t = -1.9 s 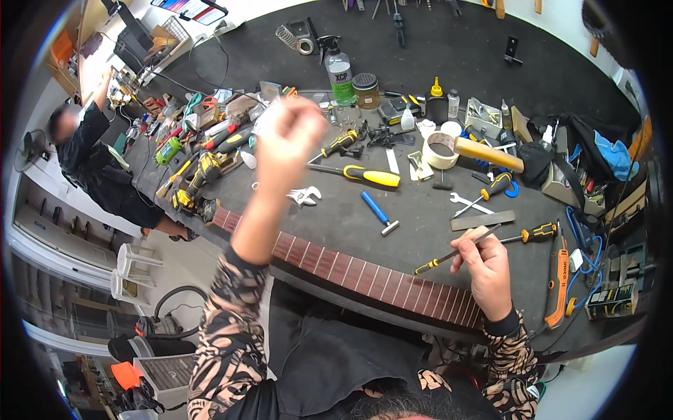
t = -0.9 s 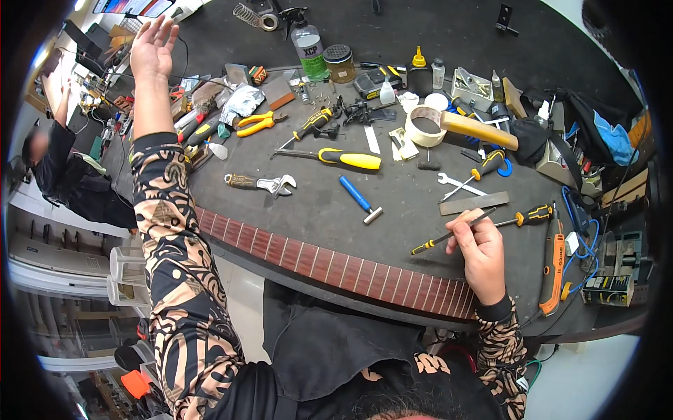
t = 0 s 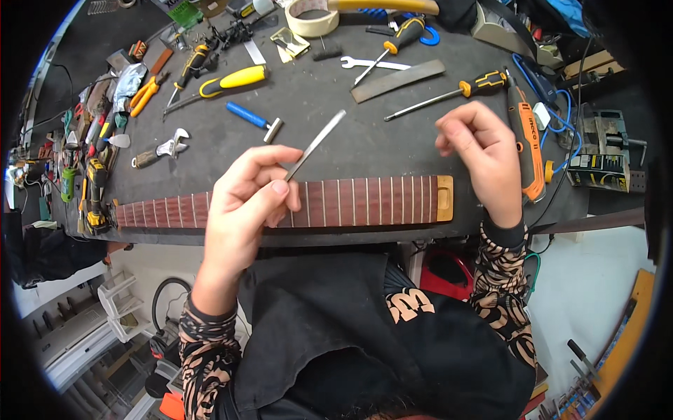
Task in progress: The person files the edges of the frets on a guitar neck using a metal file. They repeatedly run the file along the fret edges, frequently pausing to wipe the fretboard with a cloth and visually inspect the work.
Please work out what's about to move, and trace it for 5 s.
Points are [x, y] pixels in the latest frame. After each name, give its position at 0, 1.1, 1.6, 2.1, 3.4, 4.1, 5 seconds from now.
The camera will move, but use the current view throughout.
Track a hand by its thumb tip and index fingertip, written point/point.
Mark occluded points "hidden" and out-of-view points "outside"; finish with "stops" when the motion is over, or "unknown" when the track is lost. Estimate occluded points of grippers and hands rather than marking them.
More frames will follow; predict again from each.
thin metal file: [303, 160] [343, 204] [354, 203] [360, 180] [393, 170] [404, 177] [407, 195]
guitar neck: [305, 204] [309, 200] [315, 201] [305, 195] [327, 190] [337, 190] [350, 198]
left hand: [288, 184]/[296, 157] [312, 238]/[331, 211] [320, 237]/[340, 210] [328, 213]/[349, 190] [356, 206]/[381, 180] [368, 208]/[391, 188] [376, 225]/[398, 203]
right hand: [443, 125]/[438, 126] [407, 198]/[408, 179] [406, 197]/[407, 180] [408, 197]/[407, 180] [417, 203]/[417, 194] [421, 206]/[424, 197] [423, 211]/[429, 199]

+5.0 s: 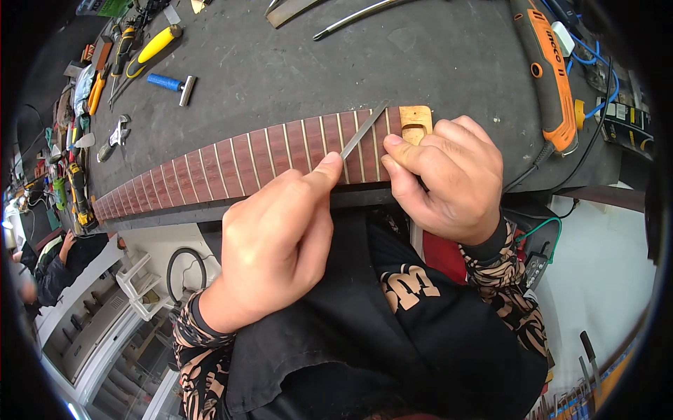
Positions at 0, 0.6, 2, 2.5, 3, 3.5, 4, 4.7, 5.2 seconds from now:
thin metal file: [355, 141] [170, 144] [434, 125] [401, 108] [437, 124] [419, 114] [377, 98] [427, 111] [390, 96]
guitar neck: [268, 155] [235, 166] [261, 162] stops
left hand: [312, 188]/[339, 155] [151, 171]/[163, 124] [249, 150]/[250, 118] [245, 142]/[253, 115] [241, 141]/[249, 115] unknown
right hand: [394, 162]/[395, 145] [411, 123]/[404, 108] [458, 165]/[446, 127] [444, 149]/[417, 120] [471, 169]/[451, 132] [453, 161]/[435, 125] [434, 144]/[409, 112] [461, 163]/[445, 124] [440, 144]/[418, 105]

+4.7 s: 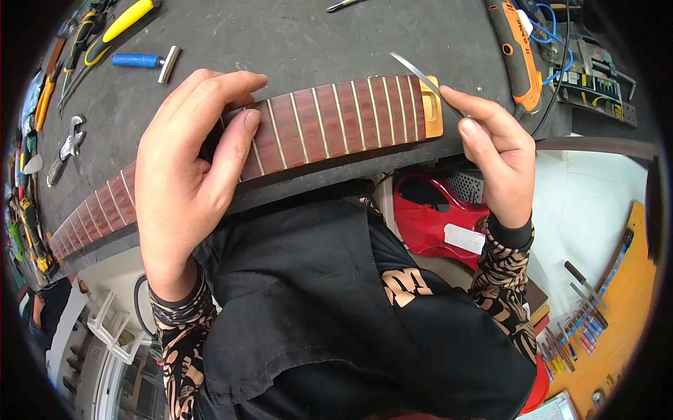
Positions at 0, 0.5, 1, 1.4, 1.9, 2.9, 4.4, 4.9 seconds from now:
thin metal file: [427, 82] [396, 68] [390, 67] [419, 96] [414, 91] [371, 65] [384, 89] [410, 90]
left hand: [246, 117]/[257, 81] [248, 116]/[259, 82] [248, 115]/[258, 81] [247, 116]/[258, 82] [242, 115]/[254, 81] [244, 112]/[253, 76] [246, 113]/[255, 77] [274, 170]/[274, 84]
right hand: [462, 124]/[442, 92] [444, 109]/[423, 76] [440, 109]/[415, 79] [453, 134]/[433, 102] [450, 132]/[431, 99] [421, 112]/[395, 78] [421, 131]/[398, 96] [441, 129]/[419, 94]

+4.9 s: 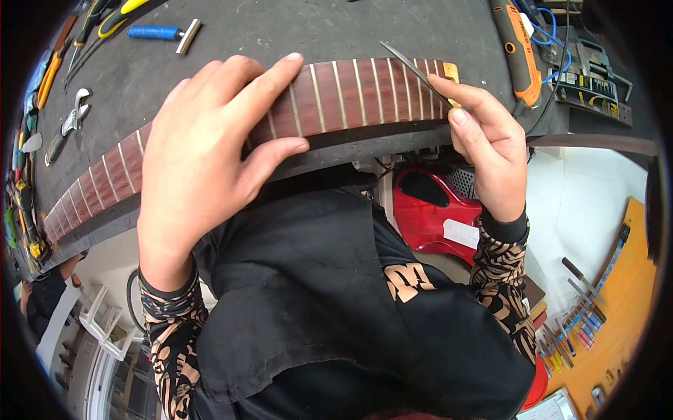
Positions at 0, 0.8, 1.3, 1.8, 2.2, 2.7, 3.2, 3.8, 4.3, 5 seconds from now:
thin metal file: [423, 78] [410, 49] [402, 54] [408, 60] [425, 77] [374, 50] [380, 42] [387, 40] [411, 56] [360, 38]
guitar neck: [299, 106] [319, 104] [318, 105] [324, 105] [319, 106] [313, 100] [323, 98] [293, 94] stops
left hand: [289, 145]/[298, 60] [330, 132]/[340, 51] [328, 134]/[338, 52] [330, 133]/[341, 51] [329, 133]/[332, 53] [329, 133]/[305, 67] [339, 126]/[317, 65] [313, 127]/[284, 59] stops
right hand: [451, 114]/[430, 82] [452, 91]/[429, 62] [451, 98]/[428, 67] [445, 99]/[423, 68] [458, 118]/[436, 87] [431, 94]/[407, 66] [434, 91]/[410, 58] [433, 83]/[411, 51] [445, 97]/[429, 63] [420, 81]/[392, 50]

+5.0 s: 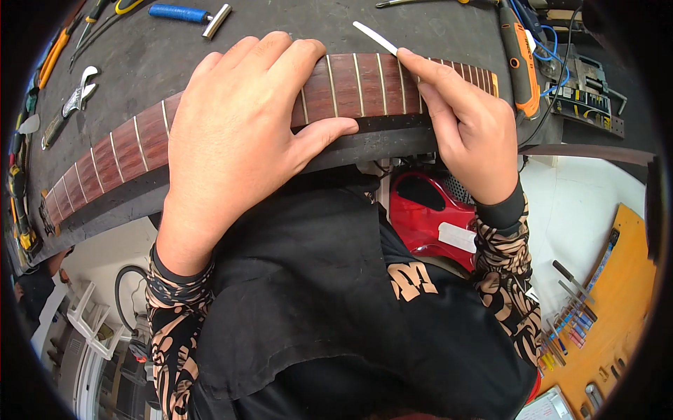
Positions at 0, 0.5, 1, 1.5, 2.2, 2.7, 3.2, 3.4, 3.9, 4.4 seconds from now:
thin metal file: [386, 44] [390, 44] [387, 68] [408, 71] [394, 77] [380, 72] [324, 41] [350, 73] [307, 61] [294, 53]
guitar neck: [321, 90] [322, 91] [322, 93] [321, 94] [290, 95] [284, 95] [271, 97] [269, 99] [246, 102] [239, 110]
left hand: [336, 126]/[315, 56] [337, 125]/[316, 56] [337, 125]/[316, 55] [338, 125]/[318, 56] [270, 139]/[237, 67] [276, 136]/[238, 66] [279, 137]/[239, 69] [279, 136]/[236, 70] [236, 144]/[202, 67] [233, 150]/[189, 90]
right hand: [437, 90]/[415, 59] [436, 90]/[416, 59] [429, 101]/[407, 70] [445, 109]/[424, 77] [427, 113]/[406, 82] [418, 111]/[393, 78] [378, 85]/[348, 49] [388, 111]/[366, 76] [358, 107]/[330, 71] [353, 97]/[316, 59]

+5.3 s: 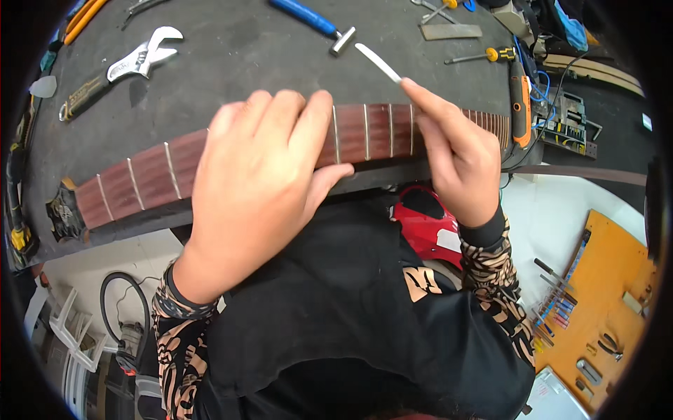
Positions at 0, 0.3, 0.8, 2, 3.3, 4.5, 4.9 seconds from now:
thin metal file: [389, 70] [408, 94] [385, 107] [346, 91] [331, 119] [247, 106] [234, 117]
guitar neck: [347, 133] [311, 132] [312, 124] [301, 131] [269, 137] [224, 146] [206, 152]
left hand: [330, 169]/[321, 99] [261, 174]/[251, 97] [249, 174]/[230, 98] [244, 179]/[226, 103] [251, 177]/[228, 107] [184, 188]/[146, 134] [166, 196]/[125, 147]
right hand: [422, 120]/[401, 85] [438, 136]/[421, 105] [417, 145]/[396, 116] [386, 136]/[368, 103] [366, 162]/[348, 129] [294, 156]/[265, 117] [282, 160]/[247, 123]

